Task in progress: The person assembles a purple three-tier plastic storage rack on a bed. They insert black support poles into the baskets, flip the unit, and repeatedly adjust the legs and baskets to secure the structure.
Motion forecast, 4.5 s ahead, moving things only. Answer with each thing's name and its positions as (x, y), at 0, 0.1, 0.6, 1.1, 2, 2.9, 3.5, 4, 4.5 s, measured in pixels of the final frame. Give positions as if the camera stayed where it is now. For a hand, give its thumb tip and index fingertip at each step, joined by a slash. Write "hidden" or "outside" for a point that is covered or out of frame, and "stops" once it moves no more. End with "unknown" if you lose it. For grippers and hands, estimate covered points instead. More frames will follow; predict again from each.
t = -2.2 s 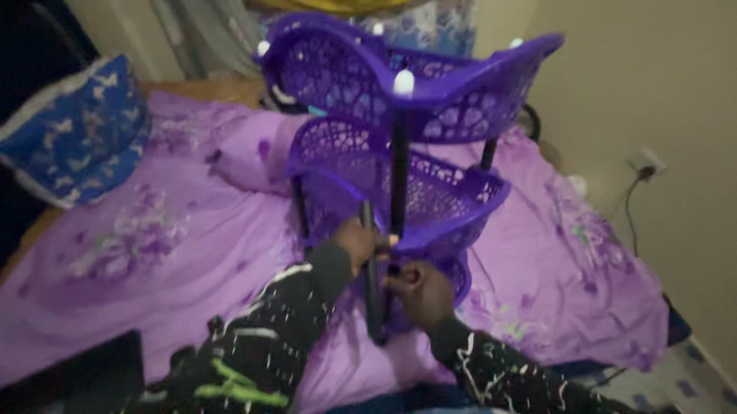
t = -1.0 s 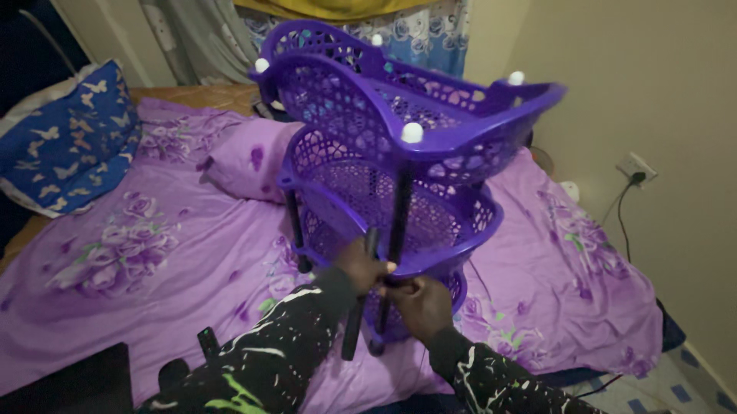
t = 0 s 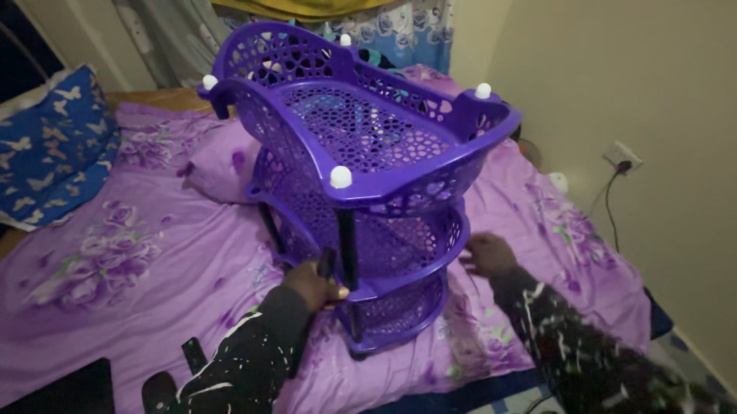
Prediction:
purple three-tier plastic rack: (363, 195) (358, 194) (328, 193) (325, 181) (324, 173) (319, 168) (315, 168) (321, 171) (330, 174)
black support pole: (311, 310) (303, 312) (236, 288) (239, 261) (250, 262) (253, 253) (245, 240) (269, 253) (278, 255)
left hand: (345, 293)/(333, 288) (338, 294)/(326, 290) (250, 248)/(247, 237) (244, 217)/(239, 206) (266, 231)/(246, 198) (255, 220)/(235, 192) (225, 200)/(227, 195) (233, 195)/(254, 203) (240, 202)/(264, 217)
right hand: (460, 251)/(453, 248) (460, 233)/(454, 228) (409, 209)/(406, 189) (406, 173)/(403, 165) (411, 168)/(404, 161) (420, 132)/(398, 158) (388, 130)/(382, 150) (400, 138)/(393, 141) (401, 154)/(401, 154)

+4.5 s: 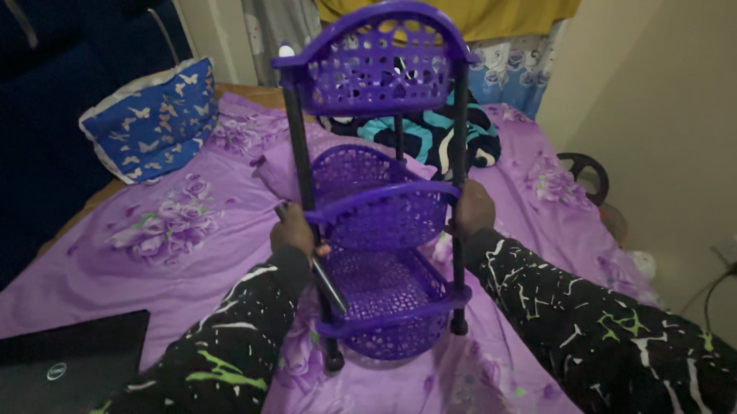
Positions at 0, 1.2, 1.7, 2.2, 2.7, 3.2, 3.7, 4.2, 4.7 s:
purple three-tier plastic rack: (380, 195) (385, 214) (400, 223) (406, 225) (417, 221) (397, 230) (408, 232) (430, 239) (437, 239)
black support pole: (313, 260) (317, 263) (323, 316) (313, 305) (339, 319) (331, 313) (333, 322) (308, 326) (311, 249)
left hand: (293, 203)/(310, 221) (312, 234)/(320, 246) (347, 266)/(341, 273) (316, 240)/(309, 249) (358, 265)/(353, 256) (356, 264)/(348, 243) (362, 278)/(359, 254) (316, 259)/(322, 268) (317, 230)/(313, 212)
right hand: (454, 191)/(454, 191) (408, 245)/(394, 244) (421, 292)/(417, 292) (501, 304)/(498, 299) (518, 289)/(509, 263) (621, 177)/(615, 182) (396, 236)/(393, 241) (353, 265)/(358, 261) (359, 278)/(363, 266)

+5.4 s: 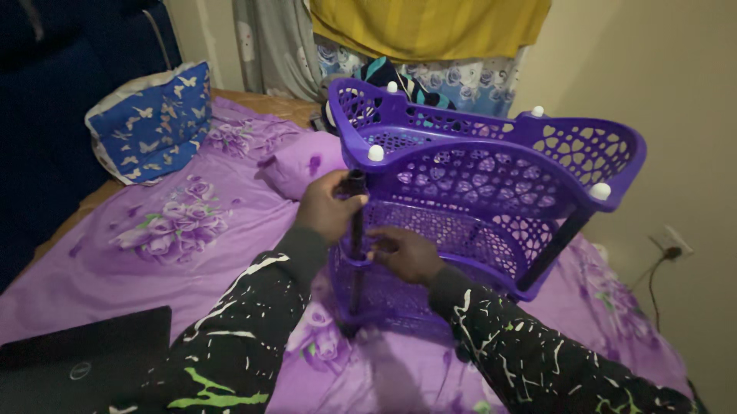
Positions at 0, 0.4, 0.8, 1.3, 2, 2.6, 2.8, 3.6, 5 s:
left hand: (365, 200)/(363, 181) (366, 198)/(359, 174) (365, 203)/(358, 177) (369, 205)/(360, 189) (373, 203)/(354, 197) (363, 207)/(360, 191) (370, 210)/(361, 187) (355, 203)/(353, 179) (361, 158)/(378, 174)
right hand: (372, 258)/(371, 235) (378, 256)/(375, 242) (376, 257)/(373, 243) (374, 238)/(372, 223) (381, 212)/(375, 210) (357, 185)/(355, 178) (361, 184)/(360, 172) (361, 193)/(364, 172) (381, 172)/(367, 210)

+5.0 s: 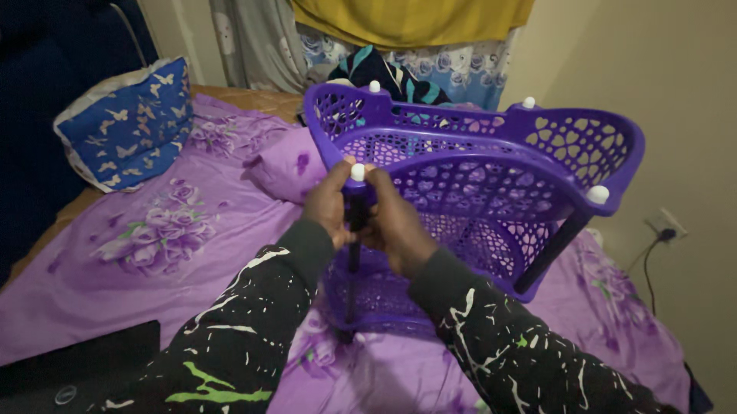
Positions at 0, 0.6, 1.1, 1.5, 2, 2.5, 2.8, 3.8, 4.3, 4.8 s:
purple three-tier plastic rack: (451, 219) (444, 216) (432, 218) (434, 215) (429, 223) (411, 218) (388, 209) (310, 201) (318, 174) (294, 204)
black support pole: (356, 230) (353, 229) (350, 232) (348, 235) (344, 240) (327, 219) (291, 213) (189, 247) (206, 231) (227, 256)
left hand: (351, 157)/(369, 172) (340, 158)/(358, 170) (335, 153)/(350, 166) (333, 154)/(347, 167) (326, 157)/(339, 169) (306, 209)/(314, 230) (414, 275)/(392, 246) (324, 245)/(321, 254) (291, 182)/(290, 196) (233, 192)/(236, 206)
right hand: (371, 170)/(360, 209) (371, 211)/(368, 207) (572, 158)/(566, 163) (573, 180)/(556, 185) (566, 182)/(574, 170) (511, 241)/(504, 231) (452, 243)/(455, 222) (463, 250)/(461, 262) (479, 205)/(468, 219) (438, 225)/(445, 205)

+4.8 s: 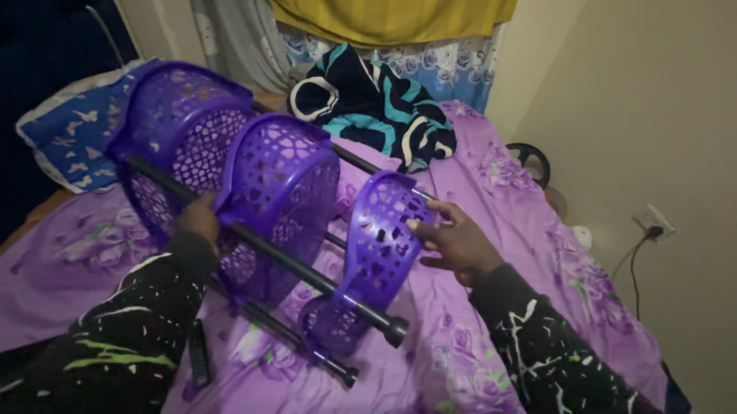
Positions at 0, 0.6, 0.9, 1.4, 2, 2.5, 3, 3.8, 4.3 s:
purple three-tier plastic rack: (274, 207) (275, 216) (282, 212) (294, 215) (293, 192) (299, 174) (320, 166) (307, 166) (291, 170)
black support pole: (191, 257) (215, 283) (229, 282) (237, 275) hidden hidden hidden hidden hidden
short black flared rack foot: hidden hidden hidden hidden (382, 247) (382, 247) (387, 245) (396, 242) (402, 247)
left hand: (220, 195)/(224, 209) (323, 242)/(271, 227) (396, 295)/(366, 246) (325, 271)/(336, 255) (272, 190)/(276, 180) (275, 173)/(267, 158) (287, 169)/(274, 157) (276, 168)/(263, 151) (268, 169)/(250, 152)
right hand: (414, 228)/(425, 208) (432, 232)/(429, 226) (436, 257)/(433, 255) (434, 273)/(428, 272) (405, 262)/(404, 262) (385, 258)/(391, 244) (394, 258)/(395, 256) (400, 242)/(403, 241) (405, 228)/(400, 233)

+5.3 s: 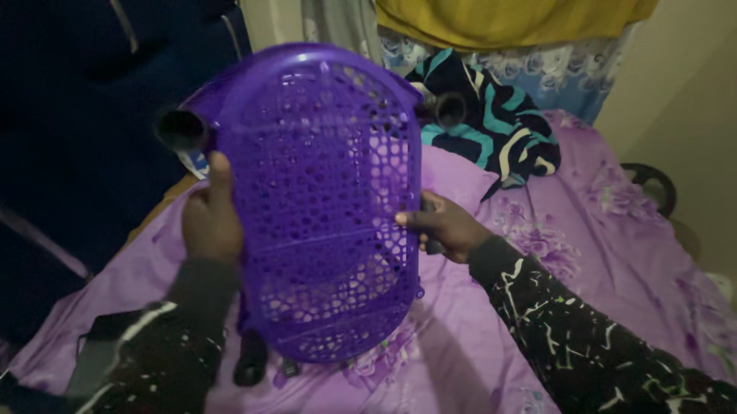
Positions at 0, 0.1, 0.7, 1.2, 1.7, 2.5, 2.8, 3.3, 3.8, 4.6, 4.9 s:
purple three-tier plastic rack: (317, 201) (316, 196) (329, 214) (388, 227) (423, 226) (416, 213) (417, 214) (420, 228) (423, 233) (432, 226) (424, 230)
short black flared rack foot: (432, 230) (440, 232) (471, 283) (509, 282) (521, 257) (515, 226) (514, 276) (552, 209) (389, 149) (390, 162) (382, 166)
left hand: (221, 153)/(238, 190) (200, 128)/(231, 150) (320, 76)/(322, 104) (413, 110)/(393, 111) (339, 149)/(342, 201) (380, 265)/(391, 264) (394, 275)/(412, 274) (383, 295)/(367, 338) (341, 127)/(312, 100) (346, 121)/(341, 100) (353, 114)/(357, 105)
right hand: (399, 218)/(396, 210) (403, 214)/(399, 206) (442, 216)/(442, 222) (496, 212)/(495, 220) (516, 195)/(519, 205) (508, 164)/(513, 184) (528, 237)/(516, 244) (558, 165)/(542, 160) (375, 140)/(377, 144) (385, 162)/(381, 153) (379, 171)/(377, 163)

